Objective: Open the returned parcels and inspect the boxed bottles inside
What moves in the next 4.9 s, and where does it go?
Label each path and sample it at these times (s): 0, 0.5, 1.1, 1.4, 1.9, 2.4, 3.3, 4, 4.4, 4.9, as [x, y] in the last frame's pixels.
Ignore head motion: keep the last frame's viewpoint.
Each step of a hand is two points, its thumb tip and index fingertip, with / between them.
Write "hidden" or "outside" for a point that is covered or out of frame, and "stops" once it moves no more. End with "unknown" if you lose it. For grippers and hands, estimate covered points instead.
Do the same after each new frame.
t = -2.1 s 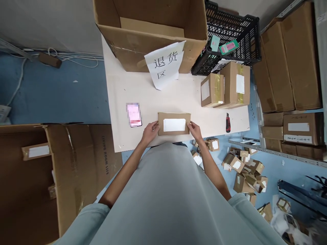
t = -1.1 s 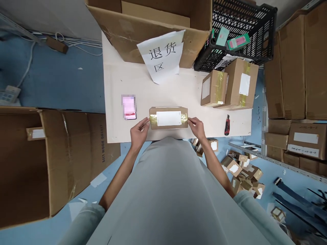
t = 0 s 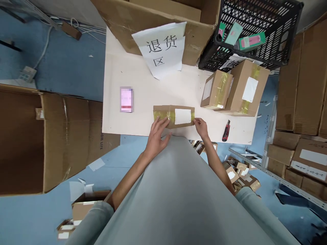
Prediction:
small taped cardboard parcel: [174, 116] [163, 115] [152, 116] [162, 116] [164, 117] [172, 118] [172, 118] [172, 118] [171, 119] [170, 119]
red and black utility knife: [226, 131] [226, 131] [226, 131] [226, 131] [226, 131] [226, 131] [226, 131] [211, 130] [177, 123] [163, 119]
left hand: [171, 132]/[171, 120] [154, 125]/[150, 115] [134, 117]/[134, 114] [144, 119]/[143, 119] [148, 120]/[146, 117] [158, 116]/[152, 107] [204, 102]/[200, 99] [154, 120]/[149, 113] [156, 121]/[157, 115] [156, 121]/[158, 115]
right hand: [193, 118]/[193, 120] [180, 120]/[181, 121] [153, 123]/[154, 124] [177, 116]/[180, 123] [181, 123]/[182, 128] [215, 118]/[217, 116] [239, 105]/[243, 102] [208, 131]/[210, 131] [178, 125]/[177, 118] [171, 123]/[164, 116]

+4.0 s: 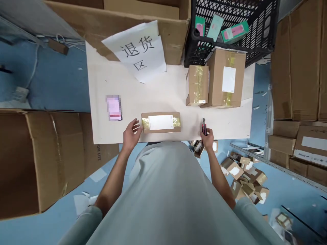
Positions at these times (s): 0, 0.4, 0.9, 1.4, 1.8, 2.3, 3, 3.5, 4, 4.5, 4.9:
small taped cardboard parcel: [161, 122] [160, 122] [159, 122] [159, 123] [159, 123] [161, 121] [160, 121] [153, 124] [154, 121] [148, 123] [149, 123]
red and black utility knife: [204, 129] [164, 126] [149, 124] [147, 125] [148, 125] [184, 122] [185, 121] [184, 122] [170, 120] [151, 132] [138, 135]
left hand: [142, 126]/[137, 118] [144, 126]/[145, 119] [145, 127]/[146, 119] [145, 127]/[147, 120] [145, 126]/[146, 119] [145, 125]/[145, 118] [146, 124]/[143, 118] [133, 125]/[131, 119] [141, 125]/[141, 119] [133, 118]/[135, 112] [138, 119]/[139, 115]
right hand: [202, 130]/[205, 130] [166, 128]/[165, 121] [158, 126]/[152, 121] [157, 127]/[150, 122] [156, 126]/[152, 122] [193, 124]/[187, 120] [185, 122]/[183, 122] [182, 123]/[180, 124] [169, 122]/[169, 120] [150, 134]/[154, 128] [140, 139]/[143, 127]

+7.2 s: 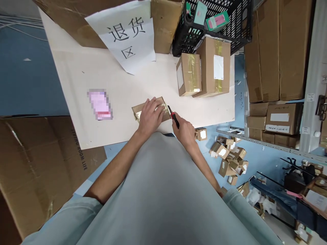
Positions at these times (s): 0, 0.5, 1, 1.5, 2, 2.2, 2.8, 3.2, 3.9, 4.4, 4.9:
small taped cardboard parcel: [151, 112] [149, 111] [151, 113] [140, 116] [139, 119] [148, 115] [159, 113] [158, 114] [160, 113] stops
red and black utility knife: [174, 117] [166, 110] [169, 112] [172, 113] [167, 115] [176, 116] [159, 118] [150, 117] [167, 114] [181, 111] [182, 114]
left hand: [164, 111]/[166, 109] [163, 110]/[165, 109] [163, 112]/[165, 111] [135, 121]/[136, 112] [123, 127]/[124, 116] [133, 120]/[124, 109] [144, 119]/[143, 113] [144, 120]/[144, 112] [145, 119]/[144, 112] stops

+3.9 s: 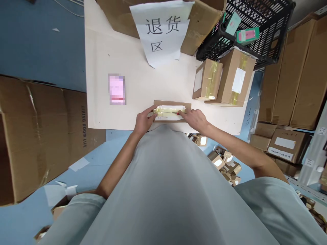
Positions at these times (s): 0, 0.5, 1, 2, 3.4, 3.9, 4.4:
small taped cardboard parcel: [172, 112] [170, 111] [172, 112] [177, 112] [164, 107] [173, 110] [173, 111]
red and black utility knife: [179, 114] [193, 115] [193, 118] [196, 117] [186, 110] [188, 111] [172, 122]
left hand: [156, 113]/[157, 106] [156, 112]/[154, 105] [157, 111]/[157, 105] [163, 109]/[162, 107] [143, 106]/[141, 103] [156, 109]/[157, 106] [168, 104]/[167, 102]
right hand: [188, 114]/[181, 111] [203, 118]/[194, 113] [205, 122]/[197, 119] [207, 121]/[198, 117] [186, 112]/[182, 108] [188, 114]/[185, 107] [172, 126]/[172, 116]

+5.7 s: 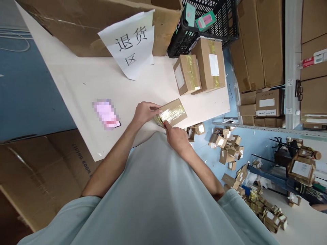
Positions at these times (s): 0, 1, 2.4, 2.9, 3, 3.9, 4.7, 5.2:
small taped cardboard parcel: [171, 114] [172, 111] [173, 112] [172, 113] [173, 113] [163, 119] [167, 112] [167, 111]
red and black utility knife: [165, 125] [192, 115] [189, 109] [189, 111] [190, 114] [188, 108] stops
left hand: [163, 111]/[162, 109] [163, 108]/[161, 104] [182, 110]/[181, 108] [181, 110]/[182, 109] [182, 110]/[182, 109] [158, 124]/[158, 115] [151, 118]/[149, 113] [166, 123]/[166, 118]
right hand: [169, 130]/[166, 121] [191, 119]/[189, 112] [192, 118]/[187, 106] [193, 120]/[188, 108] [193, 122]/[189, 109] [190, 113]/[190, 106] [186, 110]/[183, 108] [177, 107]/[174, 101]

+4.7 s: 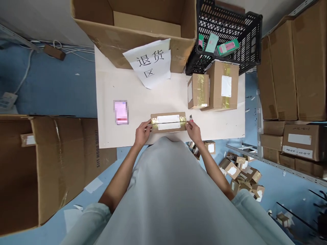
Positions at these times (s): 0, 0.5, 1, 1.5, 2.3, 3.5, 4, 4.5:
small taped cardboard parcel: [168, 122] [168, 121] [169, 119] [169, 126] [169, 126] [165, 122] [170, 125] [179, 126]
green bottle box: hidden hidden [172, 126] [172, 126] [172, 126] [172, 123] [191, 117] [211, 119]
left hand: [150, 124]/[152, 120] [163, 132]/[166, 127] [160, 130]/[164, 129] [169, 141]/[167, 133] [156, 135]/[154, 124] [164, 128]/[167, 121] [185, 124]/[178, 113] [195, 107]/[186, 96]
right hand: [187, 124]/[186, 121] [179, 119]/[178, 113] [179, 106]/[180, 106] [180, 116]/[176, 114] [183, 138]/[184, 125] [180, 135]/[181, 123] [183, 134]/[188, 118] [208, 132]/[207, 120]

